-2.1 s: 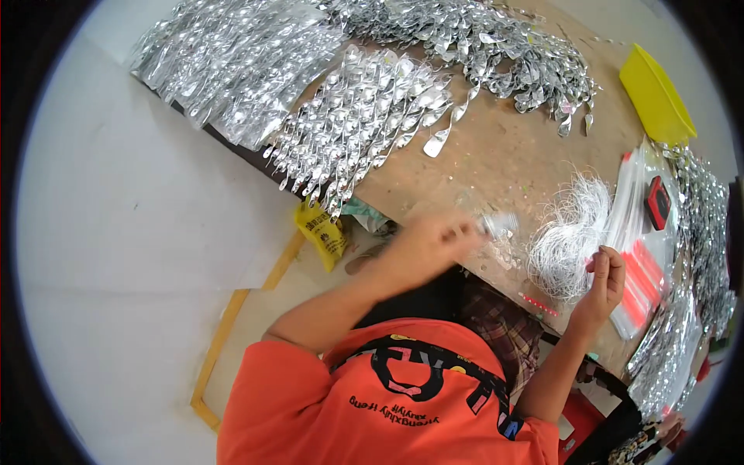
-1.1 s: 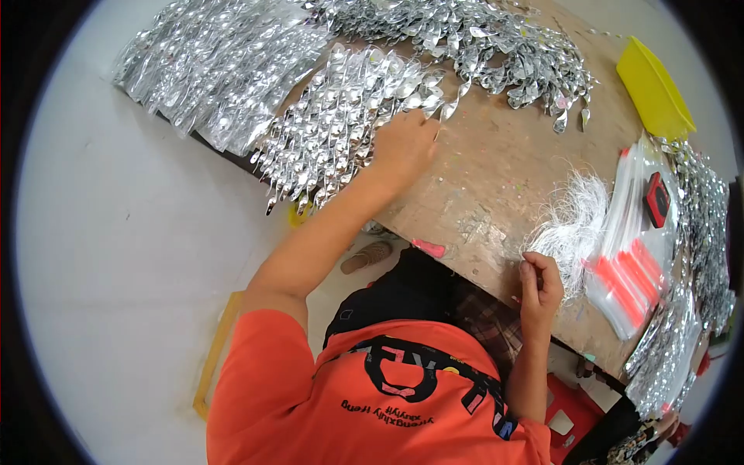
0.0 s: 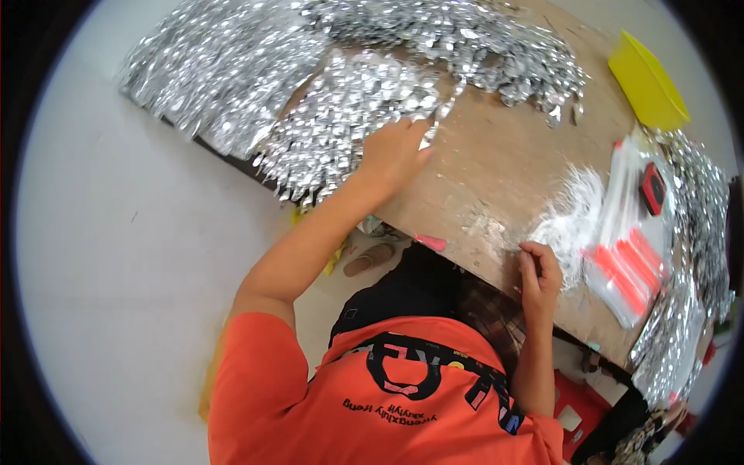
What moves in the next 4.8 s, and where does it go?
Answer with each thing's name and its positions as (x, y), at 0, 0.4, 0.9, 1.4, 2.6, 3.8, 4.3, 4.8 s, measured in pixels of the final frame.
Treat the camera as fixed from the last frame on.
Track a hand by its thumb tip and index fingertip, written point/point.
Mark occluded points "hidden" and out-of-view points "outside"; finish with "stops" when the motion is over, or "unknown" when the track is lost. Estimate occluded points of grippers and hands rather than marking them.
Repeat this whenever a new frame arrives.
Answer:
silver spiral rod: (448, 107) (459, 105) (349, 77) (470, 247) (489, 258) (486, 270) (489, 273) (491, 276)
thin white string: hidden hidden hidden hidden (519, 256) (515, 256) (515, 264) (511, 274)
left hand: (418, 143)/(416, 126) (404, 127)/(400, 116) (269, 19)/(261, 5) (433, 199)/(438, 187) (480, 274)/(488, 248) (486, 288)/(495, 262) stops
right hand: (526, 255)/(524, 248) (522, 253)/(522, 245) (530, 245)/(529, 241) (534, 194)/(534, 190) (524, 260)/(533, 247) (527, 267)/(527, 248) (525, 268)/(527, 252) (522, 274)/(523, 262)

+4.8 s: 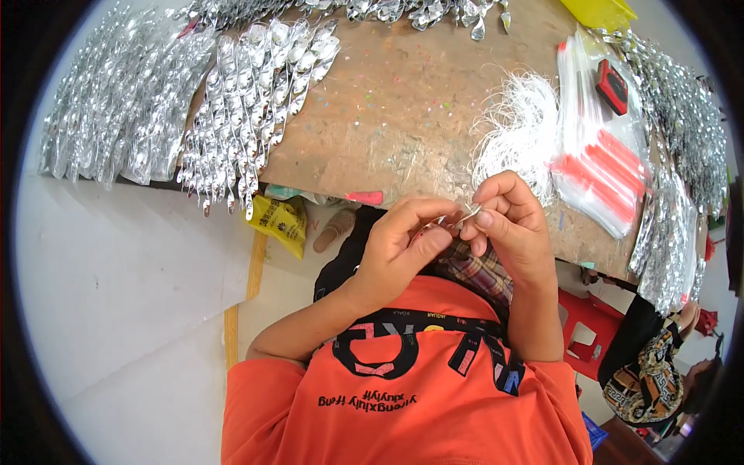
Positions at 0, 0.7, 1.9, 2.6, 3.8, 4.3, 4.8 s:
silver spiral rod: (435, 226) (446, 232) (381, 226) (357, 240) (354, 236) (355, 234) (346, 240)
thin white string: (470, 213) (466, 195) (443, 195) (463, 206) (463, 202) (451, 205) (458, 209)
left hand: (449, 236)/(452, 208) (462, 191)/(468, 194) (388, 238)/(403, 206) (449, 224)/(452, 207) (448, 206)/(453, 199) (442, 211)/(445, 206) (443, 208)/(445, 205)
right hand: (483, 210)/(481, 195) (477, 208)/(474, 205) (496, 166)/(492, 170) (487, 188)/(482, 189) (470, 208)/(471, 203) (465, 208)/(467, 199) (471, 209)/(471, 196)

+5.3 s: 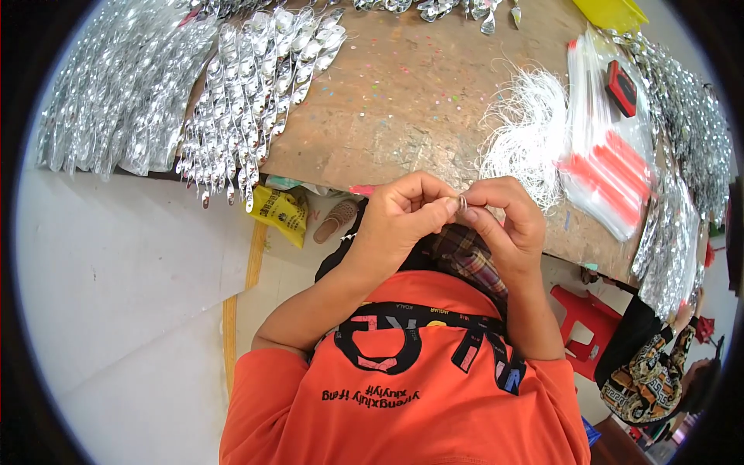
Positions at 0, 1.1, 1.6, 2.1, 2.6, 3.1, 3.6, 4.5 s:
silver spiral rod: (350, 237) (425, 241) (244, 47) (234, 51) hidden hidden hidden hidden
silver spiral rod: hidden hidden hidden hidden outside outside (356, 184) (383, 190)
thin white string: (463, 203) (485, 213) hidden hidden hidden hidden hidden hidden
left hand: (451, 205)/(453, 201) (450, 247)/(465, 225) (249, 88)/(247, 84) (267, 77)/(250, 55) (409, 20)/(402, 3) outside (334, 94)/(354, 101) (389, 150)/(407, 150)
right hand: (471, 210)/(473, 202) (562, 171)/(557, 172) (555, 168)/(550, 158) (530, 176)/(526, 170) (508, 180)/(505, 174) (508, 180)/(505, 176) (495, 174)/(494, 166) (491, 120)/(489, 117)

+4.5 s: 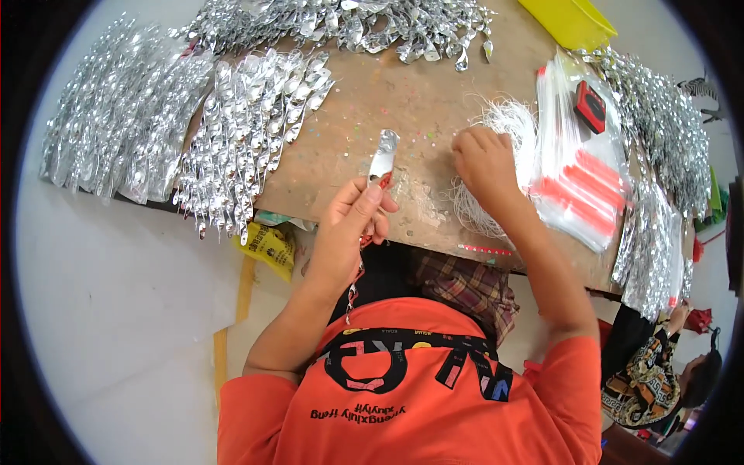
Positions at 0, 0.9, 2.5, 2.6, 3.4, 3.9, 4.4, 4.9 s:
silver spiral rod: (367, 221) (394, 191) (413, 235) (413, 233) (403, 219) (398, 212) (384, 217) (401, 207)
left hand: (372, 185)/(388, 185) (392, 197)/(400, 194) (409, 251)/(415, 245) (409, 247)/(415, 242) unknown
right hand: (465, 152)/(463, 149) (481, 127)/(479, 127) (524, 145)/(520, 141) (522, 141)/(519, 138) (470, 96)/(469, 94) (515, 107)/(509, 110) (488, 88)/(487, 88) (466, 100)/(465, 98)

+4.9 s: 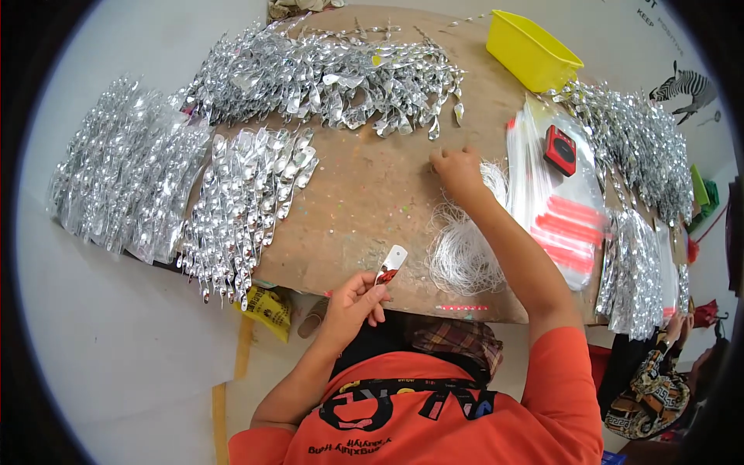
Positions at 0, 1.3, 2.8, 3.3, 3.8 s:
silver spiral rod: (382, 278) (408, 298) (400, 292) (395, 291) (415, 292)
thin white string: hidden (448, 277) (425, 290) (444, 288) (436, 282)
left hand: (380, 287)/(385, 282) (416, 315)/(414, 292) (412, 304)/(410, 308) (407, 305)/(403, 306) (411, 308)/(423, 290)
right hand: (440, 168)/(439, 166) (455, 286)/(453, 264) (430, 302)/(422, 276) (451, 290)/(450, 287) (449, 293)/(448, 287)

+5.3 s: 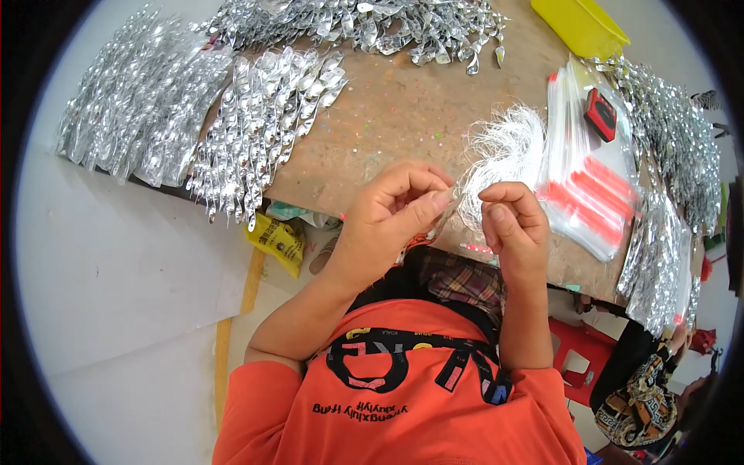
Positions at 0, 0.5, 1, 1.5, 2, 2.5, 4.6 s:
silver spiral rod: (418, 239) (463, 217) (454, 201) (404, 213) (388, 237) (330, 250) (346, 239)
thin white string: (449, 212) (477, 197) (471, 196) (442, 203) (418, 216) (434, 211) (444, 206)
left hand: (441, 202)/(446, 199) (464, 213)/(470, 188) (444, 203)/(447, 202) (406, 215)/(408, 212) (381, 237)/(388, 225) (422, 221)/(425, 217) (430, 213)/(433, 212)
right hand: (494, 207)/(485, 198) (494, 185)/(486, 191) (501, 184)/(493, 185) (496, 176)/(487, 179) (464, 175)/(457, 178) (446, 197)/(443, 196) (454, 211)/(454, 199)

